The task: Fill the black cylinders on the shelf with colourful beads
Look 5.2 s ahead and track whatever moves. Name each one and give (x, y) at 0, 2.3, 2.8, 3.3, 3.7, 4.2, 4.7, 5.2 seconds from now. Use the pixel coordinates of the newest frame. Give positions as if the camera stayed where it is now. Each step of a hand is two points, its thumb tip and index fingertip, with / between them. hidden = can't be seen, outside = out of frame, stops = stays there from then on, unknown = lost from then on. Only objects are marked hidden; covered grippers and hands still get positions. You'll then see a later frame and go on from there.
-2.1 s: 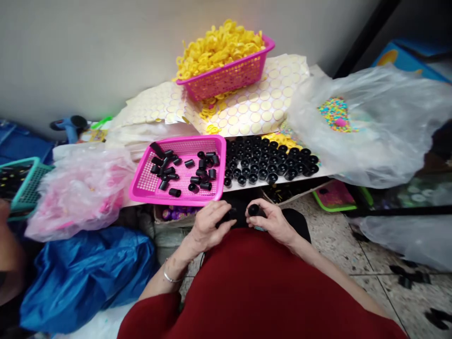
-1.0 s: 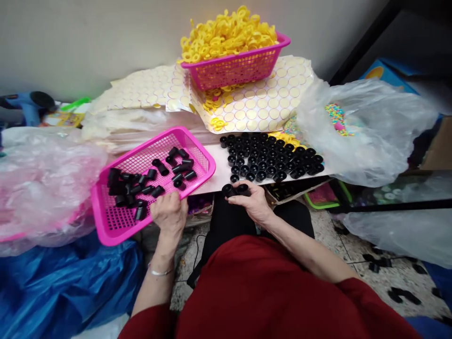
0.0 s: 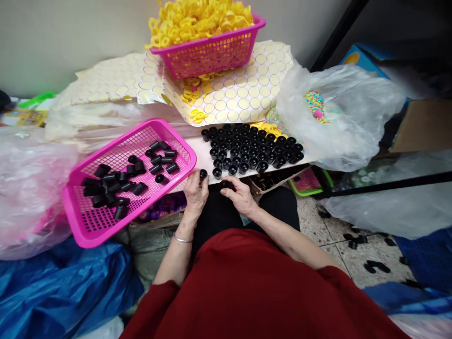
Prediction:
pink basket of black cylinders: (130, 181) (130, 181) (130, 181) (139, 177) (157, 176) (152, 178) stops
black cylinder: (203, 174) (205, 164) stops
black cylinder: (226, 186) (221, 189) (228, 189) (240, 197) (240, 199) (238, 200) (240, 199) (282, 203)
black cylinder: hidden hidden hidden hidden hidden hidden (150, 195) (262, 209)
left hand: (206, 175)/(203, 172) (124, 205)/(125, 204) (122, 205)/(125, 205) (80, 220)/(70, 218) (121, 220)/(109, 230) (162, 196)/(160, 192) (147, 204)/(153, 197) (270, 217)/(267, 206)
right hand: (220, 190)/(220, 181) (223, 197)/(224, 185) (226, 198)/(225, 185) (237, 203)/(236, 191) (238, 203)/(238, 192) (238, 204)/(238, 193) (235, 202)/(235, 192) (268, 212)/(260, 191)

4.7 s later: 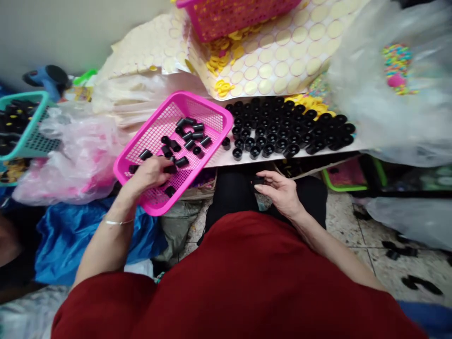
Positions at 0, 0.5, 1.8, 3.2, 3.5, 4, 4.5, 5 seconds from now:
black cylinder: (258, 182) (311, 192) (324, 200) (245, 152) (244, 152) (244, 152) (244, 152) hidden
black cylinder: (170, 169) (282, 195) (295, 195) (234, 150) (234, 150) (234, 150) (234, 150) hidden
black cylinder: hidden hidden hidden hidden hidden hidden (166, 159) (221, 159)
left hand: (168, 177)/(173, 171) (291, 205)/(289, 193) (297, 203)/(301, 192) (238, 154)/(231, 146) (227, 174)/(223, 166) (172, 159)/(165, 159) (174, 155)/(171, 153) (202, 169)/(209, 153)
right hand: (253, 185)/(254, 174) (289, 200)/(284, 176) (298, 206)/(298, 187) (246, 157)/(247, 153) (246, 157)/(246, 163) (249, 170)/(250, 176) (245, 177)/(246, 183) (220, 158)/(218, 148)

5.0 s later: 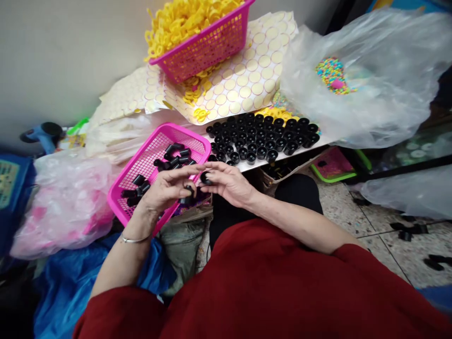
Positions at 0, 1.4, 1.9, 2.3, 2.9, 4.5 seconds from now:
black cylinder: (206, 177) (295, 215) (290, 217) (271, 209) (214, 174) (216, 168)
black cylinder: (188, 191) (273, 247) (262, 222) (252, 208) hidden hidden
left hand: (190, 189)/(194, 174) (278, 264)/(279, 243) (275, 235)/(272, 219) (275, 220)/(263, 193) (219, 173)/(213, 170) (197, 166)/(188, 157)
right hand: (204, 176)/(202, 168) (294, 218)/(278, 204) (286, 227)/(276, 206) (272, 217)/(261, 191) (243, 199)/(243, 200) (251, 196)/(252, 183)

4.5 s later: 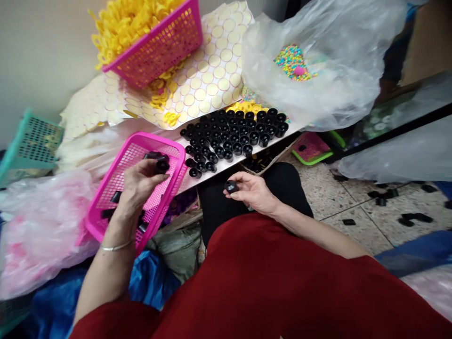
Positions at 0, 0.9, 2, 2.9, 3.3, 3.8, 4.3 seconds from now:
black cylinder: (231, 186) (234, 184) (194, 172) stops
black cylinder: (162, 167) (219, 189) (187, 183) (187, 177) stops
left hand: (173, 174)/(163, 166) (228, 200)/(224, 186) (199, 180)/(195, 183) (154, 183)/(148, 175) (159, 186)/(154, 171) (158, 183)/(159, 177) (120, 196)/(118, 199)
right hand: (228, 196)/(229, 183) (241, 192)/(230, 185) (225, 202)/(222, 196) (224, 210)/(224, 207) (224, 213)/(224, 211) stops

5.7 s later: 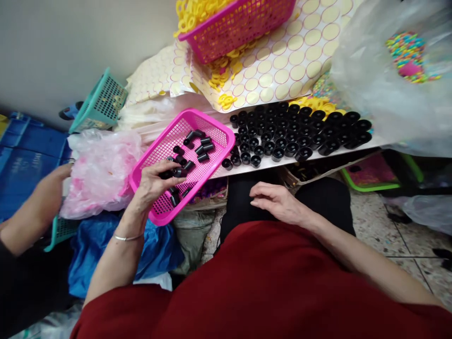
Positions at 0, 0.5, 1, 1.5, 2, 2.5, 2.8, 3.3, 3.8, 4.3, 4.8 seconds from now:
black cylinder: (177, 172) (241, 179) (247, 185) (244, 187) (247, 193) (245, 180) (235, 182) (234, 168) (232, 165) (234, 162) (234, 162)
black cylinder: (166, 174) (218, 183) (228, 183) (232, 185) (234, 193) hidden hidden hidden hidden hidden hidden
black cylinder: hidden hidden hidden hidden hidden hidden hidden hidden hidden (170, 159) (225, 171)
left hand: (184, 177)/(181, 167) (239, 197)/(232, 173) (242, 195)/(239, 180) (241, 194)/(240, 183) (253, 201)/(247, 184) (245, 184)/(239, 173) (238, 190)/(232, 177) (141, 179)/(143, 178) (168, 181)/(169, 173) (176, 168)/(171, 168) unknown
right hand: (252, 202)/(250, 202) (234, 187)/(230, 174) (242, 192)/(234, 178) (241, 193)/(233, 184) (246, 195)/(242, 188) (241, 184)/(239, 183) (231, 187)/(231, 182) (232, 174)/(234, 165) (232, 170)/(234, 171) (233, 179)/(238, 180) (270, 199)/(264, 178)

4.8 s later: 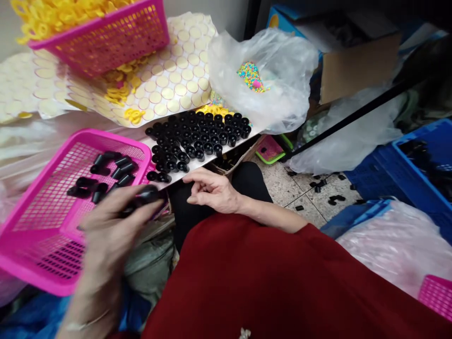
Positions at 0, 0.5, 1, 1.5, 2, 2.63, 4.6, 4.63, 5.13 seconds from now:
black cylinder: (155, 190) (254, 175) (269, 186) (274, 187) (273, 187) (263, 185) (192, 165) (192, 165) (184, 165)
black cylinder: hidden (230, 175) (249, 178) (256, 186) (253, 184) (251, 185) hidden hidden hidden
black cylinder: hidden hidden hidden hidden hidden hidden (102, 230) (102, 230) (150, 220)
right hand: (188, 201)/(182, 184) (248, 180)/(245, 171) (260, 193)/(260, 181) (265, 193)/(263, 179) (267, 192)/(261, 181) (254, 191)/(251, 175) (193, 173)/(189, 162) (193, 173)/(189, 163) (153, 235)/(139, 220)

